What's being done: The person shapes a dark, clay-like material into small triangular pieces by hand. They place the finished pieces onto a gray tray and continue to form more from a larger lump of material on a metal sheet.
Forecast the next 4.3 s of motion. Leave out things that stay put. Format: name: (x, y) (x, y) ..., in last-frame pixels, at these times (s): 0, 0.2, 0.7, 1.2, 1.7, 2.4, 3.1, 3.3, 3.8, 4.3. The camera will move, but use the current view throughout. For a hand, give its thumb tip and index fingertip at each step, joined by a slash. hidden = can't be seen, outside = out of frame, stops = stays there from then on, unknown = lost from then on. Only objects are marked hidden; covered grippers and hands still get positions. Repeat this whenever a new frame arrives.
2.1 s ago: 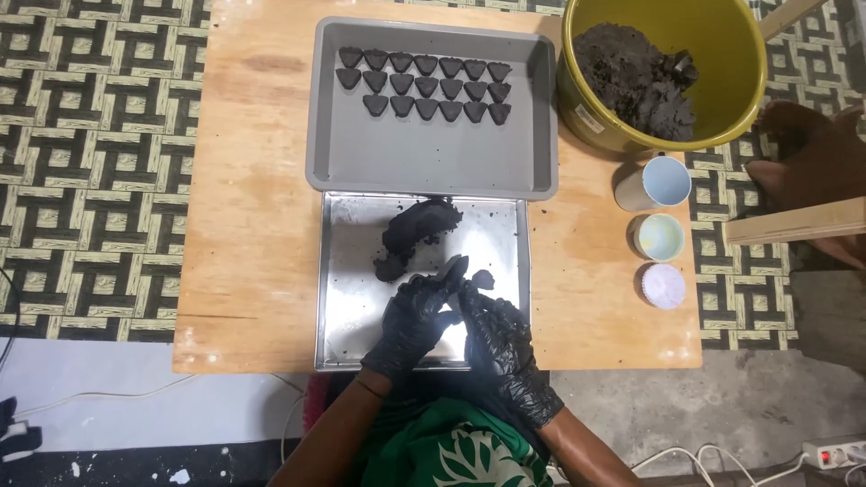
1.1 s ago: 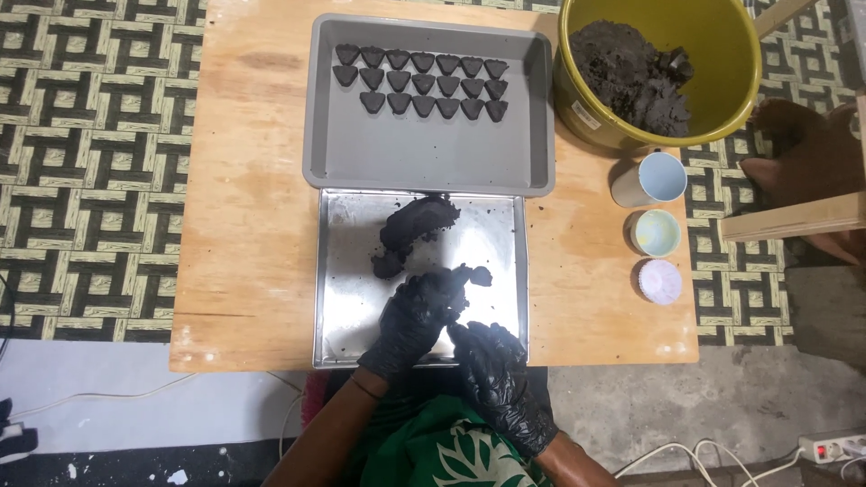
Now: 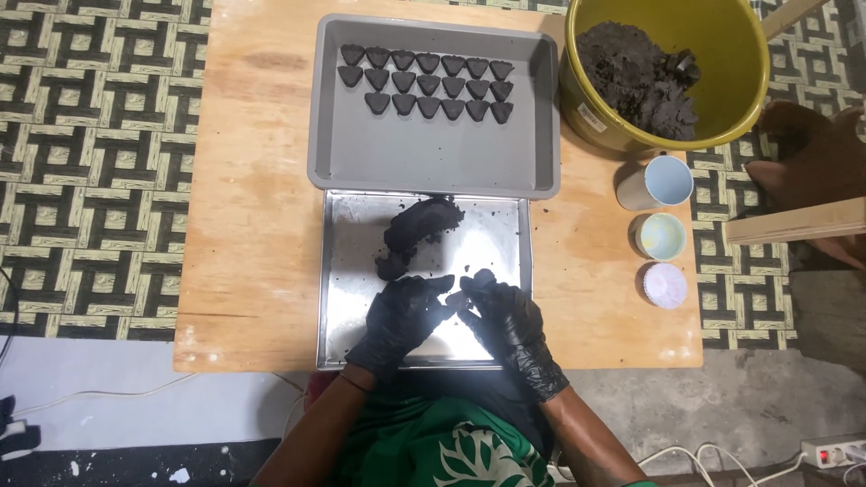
left hand: (453, 300)/(451, 277) (451, 305)/(453, 283) (450, 306)/(455, 286) (452, 300)/(454, 290) (460, 296)/(454, 292) (455, 331)/(455, 288) (450, 305)/(448, 283) (441, 301)/(440, 289) (428, 284)/(428, 280) (441, 294)/(432, 283)
right hand: (465, 306)/(471, 292) (460, 304)/(484, 295) (466, 306)/(482, 302) (471, 326)/(478, 320) (478, 320)/(485, 319) (479, 322)/(484, 309) (459, 303)/(472, 301) (464, 302)/(471, 295) (485, 296)/(477, 279) (445, 307)/(453, 266)

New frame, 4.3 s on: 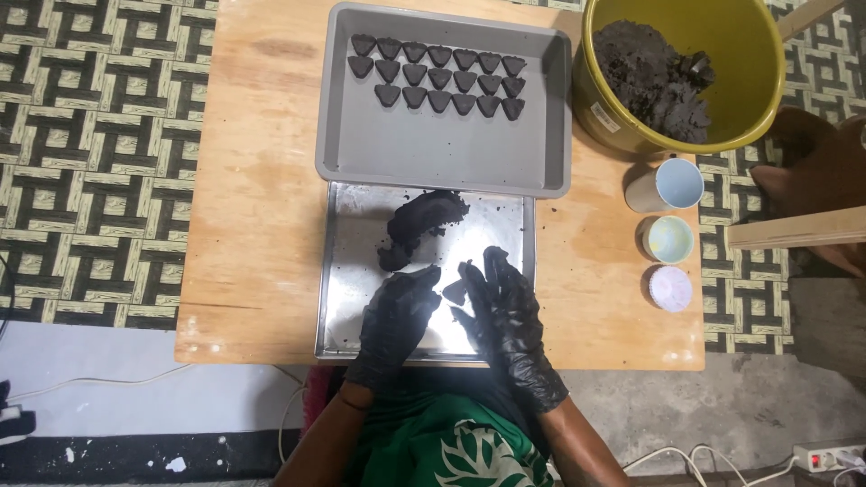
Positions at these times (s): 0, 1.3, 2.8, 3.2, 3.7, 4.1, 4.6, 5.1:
left hand: (448, 293)/(438, 282) (417, 291)/(422, 290) (414, 287)/(420, 285) (414, 291)/(422, 290) (414, 291)/(422, 287) (414, 289)/(422, 284) (415, 286)/(423, 279) (415, 285)/(424, 276)
right hand: (451, 306)/(461, 265) (436, 327)/(448, 268) (434, 337)/(433, 270) (444, 290)/(471, 232) (450, 291)/(467, 219) (453, 273)/(473, 213) (430, 289)/(459, 227) (466, 295)/(472, 250)

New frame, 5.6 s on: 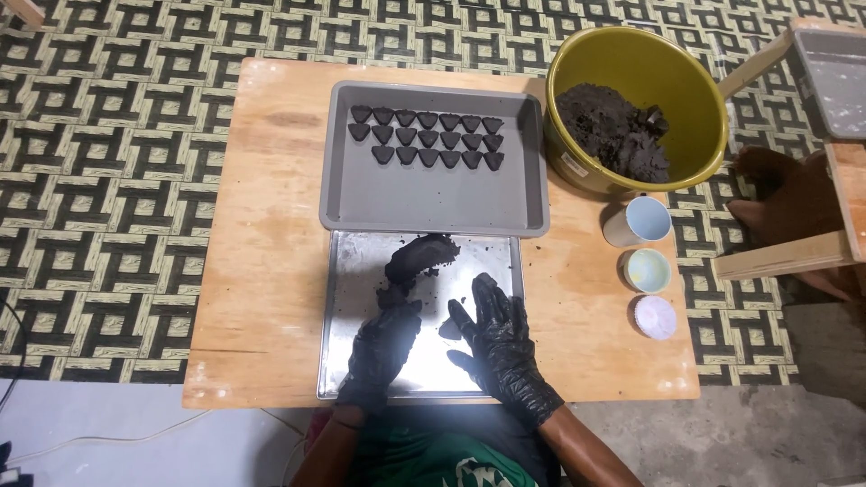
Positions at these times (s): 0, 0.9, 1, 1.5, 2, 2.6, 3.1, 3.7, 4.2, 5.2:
left hand: (411, 321)/(419, 311) (418, 326)/(431, 314) (419, 325)/(436, 306) (439, 331)/(440, 322) (447, 335)/(442, 298) (449, 336)/(451, 314) (450, 335)/(446, 318) (441, 335)/(446, 319) (445, 332)/(446, 319) (448, 329)/(444, 321)
right hand: (448, 353)/(447, 302) (477, 339)/(487, 302) (468, 338)/(484, 300) (462, 340)/(482, 289) (459, 325)/(484, 291) (449, 325)/(485, 284) (449, 328)/(455, 331) (451, 334)/(470, 307) (453, 329)/(473, 297) (449, 336)/(451, 336)

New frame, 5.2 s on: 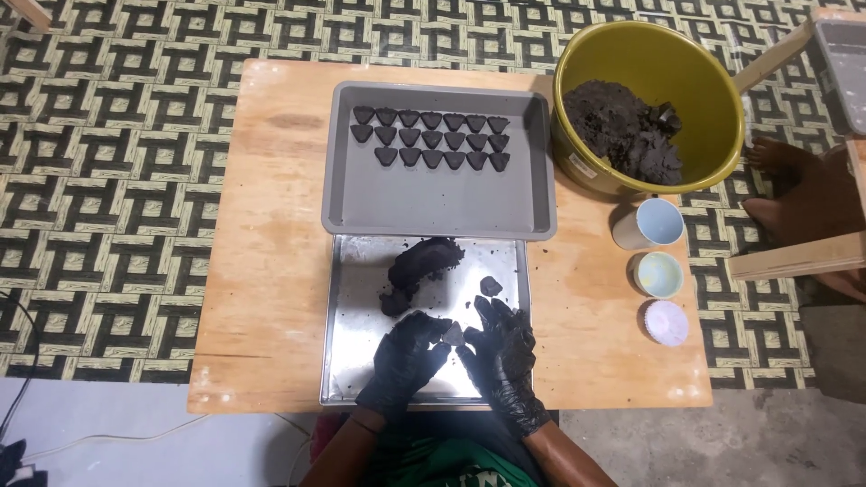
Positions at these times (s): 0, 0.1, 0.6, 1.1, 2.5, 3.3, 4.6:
left hand: (452, 336)/(448, 328) (451, 337)/(447, 326) (448, 338)/(448, 328) (449, 336)/(447, 330) (446, 334)/(443, 302) (454, 330)/(446, 300) (456, 327)/(446, 295)
right hand: (453, 342)/(456, 341) (453, 345)/(454, 343) (457, 337)/(461, 321) (457, 332)/(468, 312) (486, 341)/(487, 321) (464, 348)/(465, 324) (462, 351)/(468, 320)

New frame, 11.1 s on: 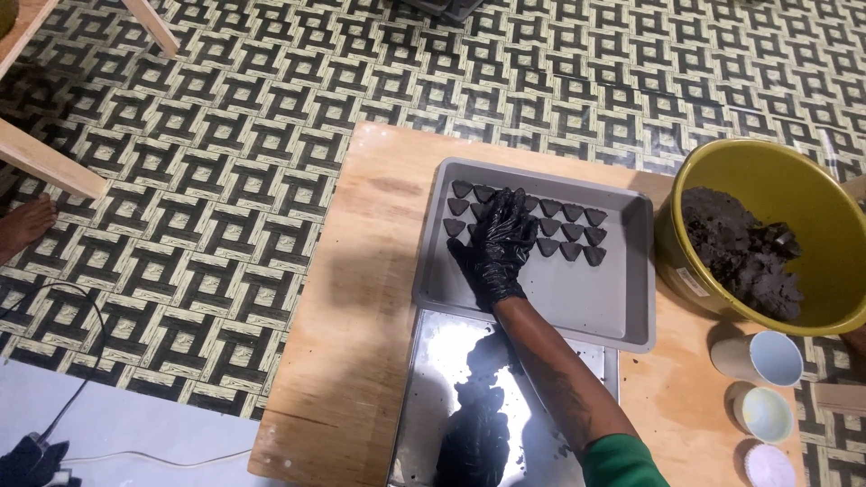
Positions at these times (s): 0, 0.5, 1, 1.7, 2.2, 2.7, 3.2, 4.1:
right hand: (443, 244)/(500, 192) (535, 287)/(573, 229) (574, 410)/(579, 397) (575, 427)/(575, 381) (570, 421)/(573, 426) (593, 421)/(580, 387) (582, 418)/(582, 409) (569, 427)/(578, 405)

